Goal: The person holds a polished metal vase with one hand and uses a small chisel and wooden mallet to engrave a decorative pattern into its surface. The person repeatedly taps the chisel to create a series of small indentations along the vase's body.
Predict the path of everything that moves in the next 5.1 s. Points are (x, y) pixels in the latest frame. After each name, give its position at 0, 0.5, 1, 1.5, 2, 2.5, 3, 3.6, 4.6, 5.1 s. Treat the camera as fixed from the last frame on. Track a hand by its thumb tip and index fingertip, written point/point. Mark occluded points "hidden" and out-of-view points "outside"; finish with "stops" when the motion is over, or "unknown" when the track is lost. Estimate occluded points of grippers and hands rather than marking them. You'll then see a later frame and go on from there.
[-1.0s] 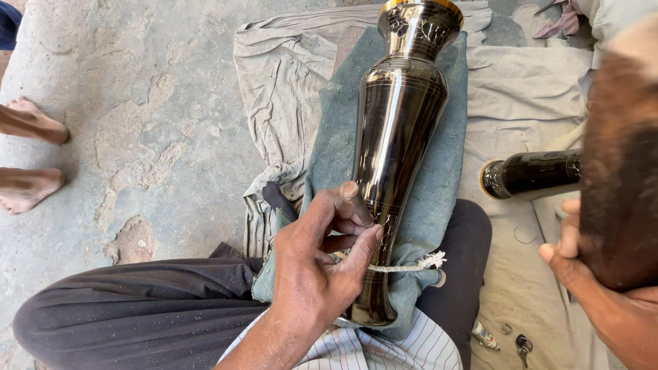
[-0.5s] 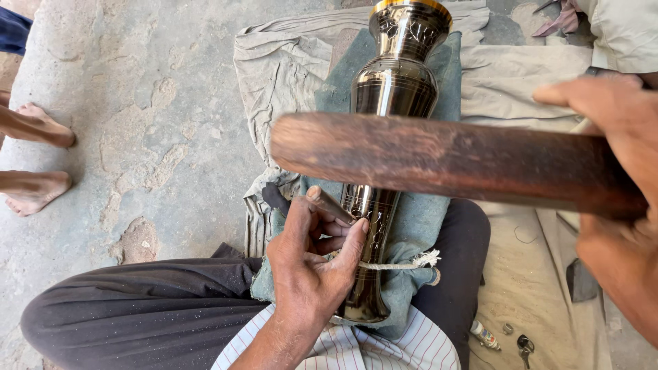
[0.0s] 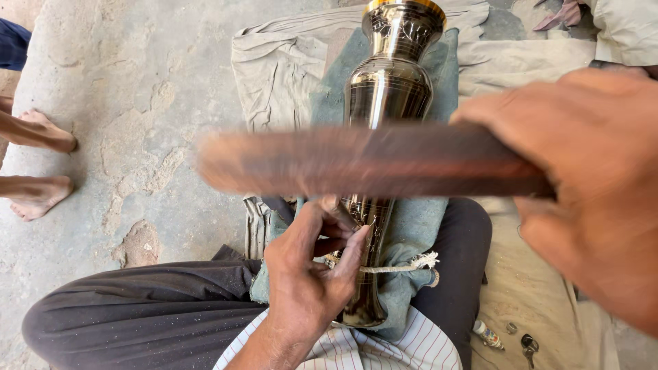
small metal chisel: (340, 214) (369, 200) (413, 209) (437, 249) (432, 283) (389, 215) (390, 211) (355, 203) (263, 185) (281, 272)
dark wooden mallet stick: (380, 161) (495, 109) (607, 150) (564, 307) (492, 327) (590, 312) (629, 162) (635, 177) (530, 279) (579, 283)
left hand: (362, 232)/(344, 208) (372, 230)/(366, 200) (380, 237)/(408, 203) (409, 236)/(437, 232) (410, 249)/(429, 272) (371, 237)/(391, 207) (367, 241)/(387, 200) (363, 238)/(356, 197) (295, 230)/(286, 208) (311, 292)/(282, 236)
right hand: (537, 193)/(480, 131) (535, 173)/(519, 130) (542, 240)/(546, 224) (477, 314)/(493, 308) (473, 328)/(494, 328) (497, 312)/(524, 308) (582, 256)/(583, 226) (573, 190)/(587, 173) (491, 319)/(503, 298) (435, 323)/(451, 312)

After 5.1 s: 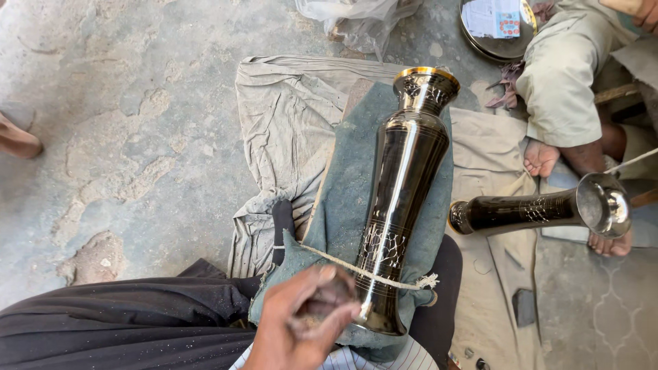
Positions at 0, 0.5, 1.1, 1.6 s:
small metal chisel: (337, 287) (429, 241) (438, 261) (379, 235)
dark wooden mallet stick: (527, 311) (576, 314) (511, 314) (470, 313)
left hand: (360, 307)/(345, 254) (393, 257)/(432, 232) (403, 262)/(438, 246) (381, 268)/(398, 243)
right hand: (410, 350)/(421, 339) (498, 351)/(513, 345) (538, 349)/(540, 340) (453, 346)/(470, 326)

